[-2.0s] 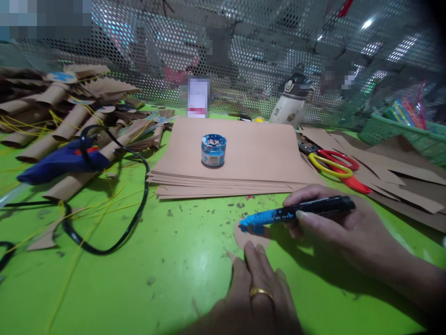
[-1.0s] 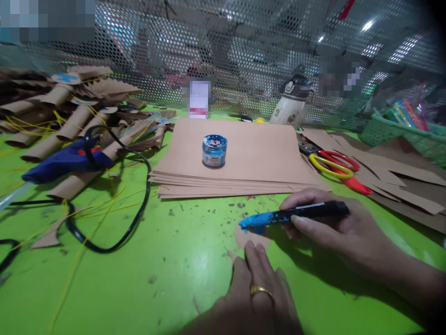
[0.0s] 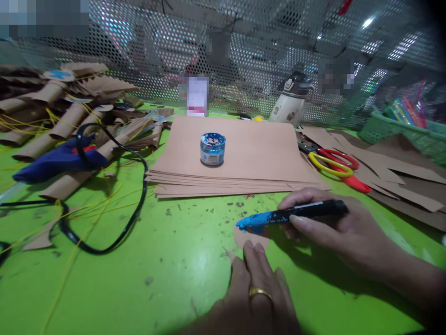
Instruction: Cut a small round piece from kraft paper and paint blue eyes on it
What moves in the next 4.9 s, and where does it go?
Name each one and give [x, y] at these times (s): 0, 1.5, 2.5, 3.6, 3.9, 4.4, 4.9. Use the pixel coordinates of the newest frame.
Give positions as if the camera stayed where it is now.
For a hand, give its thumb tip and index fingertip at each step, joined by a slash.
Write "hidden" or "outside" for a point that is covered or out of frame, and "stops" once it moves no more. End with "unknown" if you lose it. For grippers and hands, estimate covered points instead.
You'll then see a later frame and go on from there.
black marker with blue paint-covered tip: [292, 214] [299, 214] [292, 213] [300, 207] [297, 208] [301, 212] [310, 197]
left hand: [260, 308]/[271, 279] [256, 302]/[271, 277] [269, 296]/[276, 270] [270, 303]/[281, 273] [264, 303]/[277, 274] [259, 306]/[275, 278] [270, 278]/[275, 270]
right hand: [286, 222]/[280, 216] [293, 219]/[288, 216] [289, 218]/[283, 214] [298, 209]/[290, 205] [292, 214]/[285, 209] [293, 215]/[288, 209] [308, 197]/[299, 198]

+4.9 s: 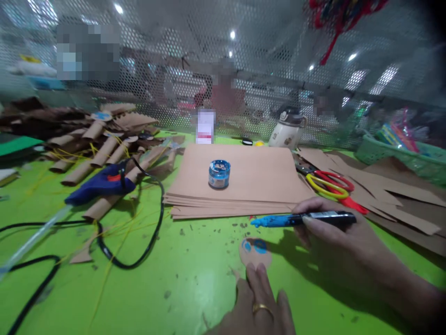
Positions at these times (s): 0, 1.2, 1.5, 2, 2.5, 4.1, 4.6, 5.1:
black marker with blue paint-covered tip: [304, 220] [230, 149] [231, 151] [238, 144] [289, 161] [295, 243] [299, 248] [298, 244]
left hand: [275, 298]/[278, 289] [271, 296]/[275, 287] [272, 295]/[274, 284] [270, 296]/[277, 287] [272, 315]/[282, 291] [275, 312]/[281, 290] unknown
right hand: [301, 220]/[296, 219] [223, 149]/[230, 153] [224, 151]/[231, 153] [231, 144]/[241, 146] [282, 153]/[280, 155] [288, 250]/[283, 244] [292, 256]/[287, 248] [291, 250]/[283, 242]

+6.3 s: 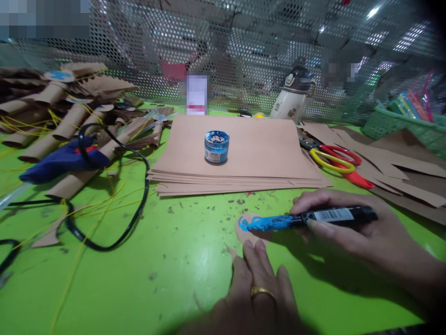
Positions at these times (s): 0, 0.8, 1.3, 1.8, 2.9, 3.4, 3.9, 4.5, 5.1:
black marker with blue paint-covered tip: [311, 220] [308, 215] [309, 210] [299, 213] [299, 211] [306, 211] [311, 212] [301, 215] [305, 218]
left hand: [262, 312]/[275, 282] [264, 301]/[279, 270] [259, 302]/[275, 274] [261, 301]/[279, 277] [268, 296]/[278, 267] [266, 297]/[280, 268] [268, 292]/[281, 269] [274, 284]/[280, 267] [272, 290]/[279, 266]
right hand: [301, 224]/[294, 221] [297, 217]/[293, 218] [300, 210]/[292, 211] [291, 219]/[283, 214] [291, 215]/[284, 213] [296, 215]/[290, 214] [300, 216]/[293, 210] [295, 223]/[286, 214] [299, 225]/[290, 218]

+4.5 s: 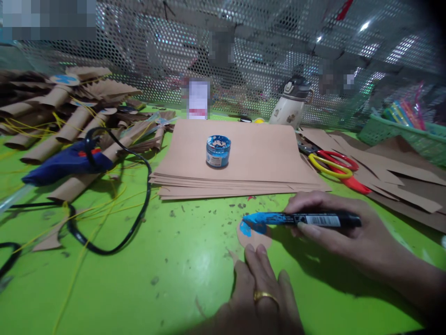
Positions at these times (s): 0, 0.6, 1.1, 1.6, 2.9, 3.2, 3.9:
black marker with blue paint-covered tip: [302, 220] [305, 222] [313, 225] [309, 224] [314, 217] [312, 220] [314, 223]
left hand: [275, 289]/[281, 272] [273, 295]/[280, 270] [273, 300]/[281, 272] stops
right hand: [296, 227]/[286, 219] [299, 229]/[291, 223] [304, 230]/[297, 226] [299, 228]/[291, 222] [301, 218]/[294, 218] [298, 219]/[293, 220] [299, 222]/[294, 223]

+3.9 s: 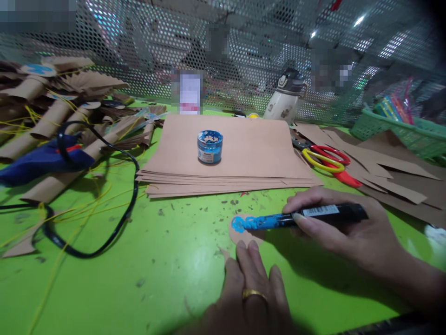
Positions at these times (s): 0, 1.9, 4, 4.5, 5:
black marker with blue paint-covered tip: [305, 218] [304, 221] [297, 219] [298, 215] [294, 216]
left hand: [263, 296]/[274, 269] [250, 303]/[266, 280] [259, 299]/[272, 268] [260, 294]/[272, 270] [263, 298]/[277, 267]

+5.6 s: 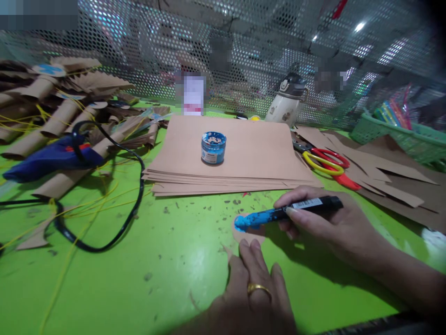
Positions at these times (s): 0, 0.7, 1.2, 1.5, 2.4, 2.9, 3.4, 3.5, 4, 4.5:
right hand: [283, 211]/[277, 212] [280, 212]/[273, 212] [280, 215]/[274, 214] [284, 208]/[276, 208] [285, 204]/[278, 207] stops

